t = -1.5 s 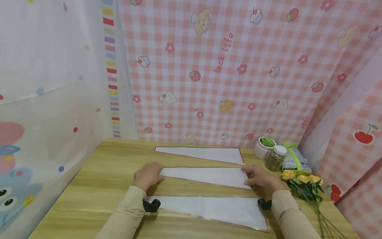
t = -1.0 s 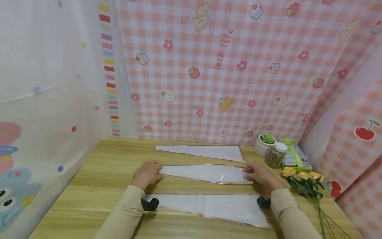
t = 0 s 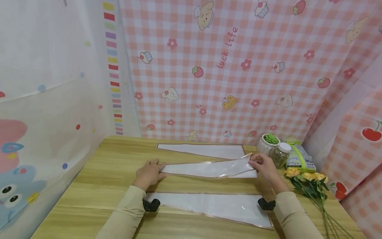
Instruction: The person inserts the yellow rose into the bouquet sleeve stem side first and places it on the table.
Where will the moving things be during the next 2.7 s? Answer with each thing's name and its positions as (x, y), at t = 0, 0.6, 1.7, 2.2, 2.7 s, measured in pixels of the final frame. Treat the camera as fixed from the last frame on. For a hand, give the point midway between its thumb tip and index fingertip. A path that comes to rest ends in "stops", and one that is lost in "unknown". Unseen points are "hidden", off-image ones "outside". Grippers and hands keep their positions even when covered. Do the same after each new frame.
clear bouquet sleeve with white backing: (206, 170) (206, 171) (201, 170) (192, 174) (190, 167)
left hand: (166, 166) (166, 167) (202, 163) (239, 177) (233, 172)
right hand: (247, 158) (247, 155) (237, 163) (236, 165) (234, 166)

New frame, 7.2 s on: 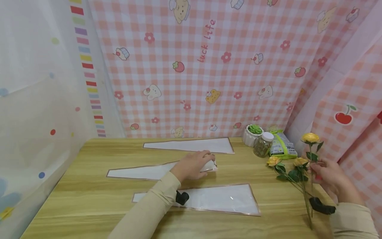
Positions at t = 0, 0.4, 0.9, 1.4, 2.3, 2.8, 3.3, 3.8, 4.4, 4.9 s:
clear bouquet sleeve with white backing: (164, 171) (164, 171) (164, 171) (165, 171) (167, 169) (169, 168) (168, 165) stops
yellow rose: (311, 167) (304, 160) (286, 150) (265, 146) (232, 156) (225, 160) (222, 159) stops
left hand: (210, 165) (211, 165) (211, 166) (212, 164) (214, 160) (214, 157) (213, 155) (212, 154) (211, 153) (210, 152)
right hand: (303, 161) (296, 150) (281, 145) (260, 143) (232, 153) (223, 159) (224, 161) (223, 161) (224, 170) (253, 152)

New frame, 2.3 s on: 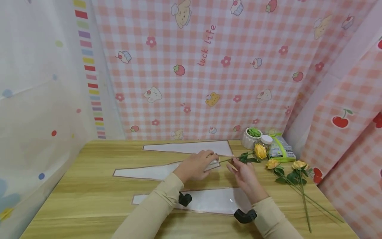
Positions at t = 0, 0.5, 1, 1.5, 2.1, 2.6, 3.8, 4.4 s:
clear bouquet sleeve with white backing: (167, 171) (169, 170) (167, 167) (166, 168) (167, 167) (166, 166) (162, 171) (157, 177)
yellow rose: (232, 159) (225, 163) (222, 162) (220, 159) (221, 163) (220, 162) (214, 158) (211, 162)
left hand: (213, 163) (214, 159) (212, 157) (211, 157) (211, 155) (209, 154) (208, 161) (209, 162)
right hand: (232, 156) (222, 161) (224, 164) (223, 164) (224, 173) (252, 155) (236, 153) (228, 155)

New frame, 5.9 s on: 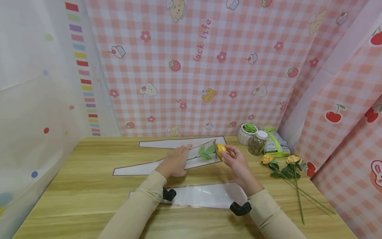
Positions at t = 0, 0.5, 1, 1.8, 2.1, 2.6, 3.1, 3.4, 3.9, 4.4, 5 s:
clear bouquet sleeve with white backing: (165, 163) (166, 164) (169, 163) (179, 157) (177, 157) (182, 158) stops
yellow rose: (194, 157) (190, 158) (187, 162) (184, 158) (182, 158) (186, 160) stops
left hand: (188, 156) (189, 157) (191, 157) (174, 154) (167, 156) (161, 158) (163, 155) (163, 156) (163, 163) (157, 184) (157, 183)
right hand: (221, 147) (218, 148) (210, 151) (216, 150) (220, 150) (224, 149) (225, 150) (230, 149) (236, 165) (239, 191) (238, 189)

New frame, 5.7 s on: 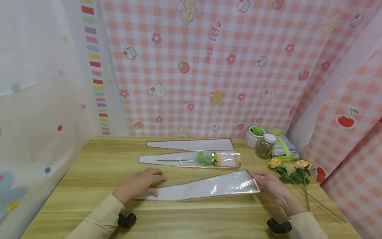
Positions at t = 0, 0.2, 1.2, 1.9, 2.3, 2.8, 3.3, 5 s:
clear bouquet sleeve with white backing: (198, 189) (197, 190) (196, 188) (184, 181) (177, 182) (180, 174) (179, 174) (176, 176)
left hand: (163, 183) (163, 184) (162, 181) (211, 179) (228, 183) (221, 176) stops
right hand: (249, 174) (244, 176) (239, 179) (229, 174) (222, 173) (222, 170) (223, 170) unknown

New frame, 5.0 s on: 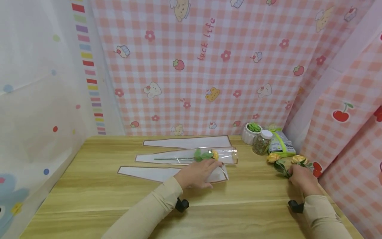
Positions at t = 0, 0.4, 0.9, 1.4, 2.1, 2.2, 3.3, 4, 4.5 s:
yellow rose: hidden (292, 165) (276, 152) (268, 145) (247, 159) (244, 160) (226, 168) (223, 167) (223, 170)
left hand: (216, 173) (216, 174) (216, 174) (216, 173) (216, 170) (216, 170) (215, 163) stops

